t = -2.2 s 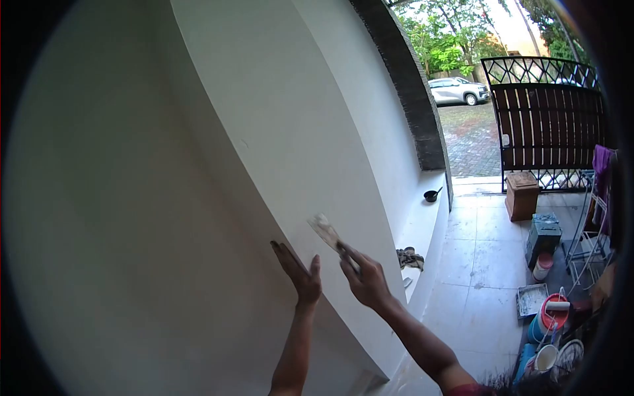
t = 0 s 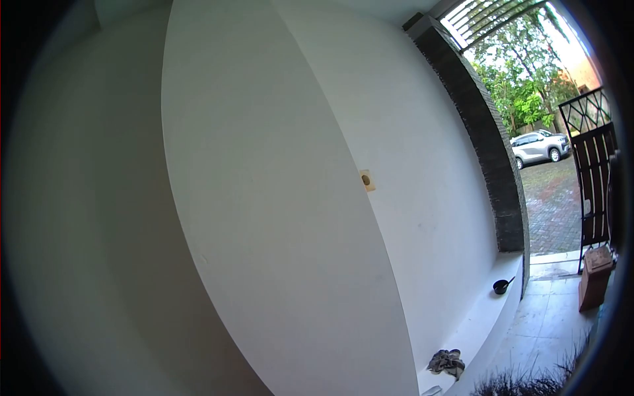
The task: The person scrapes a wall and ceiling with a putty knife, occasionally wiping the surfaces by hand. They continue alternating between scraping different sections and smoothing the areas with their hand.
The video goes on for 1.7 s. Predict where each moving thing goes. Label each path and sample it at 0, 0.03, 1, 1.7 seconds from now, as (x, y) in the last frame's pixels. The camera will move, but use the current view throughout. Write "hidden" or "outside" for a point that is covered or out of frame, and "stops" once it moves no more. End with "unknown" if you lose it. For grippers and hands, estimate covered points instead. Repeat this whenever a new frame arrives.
metal putty knife: hidden hidden (289, 115) (232, 40)

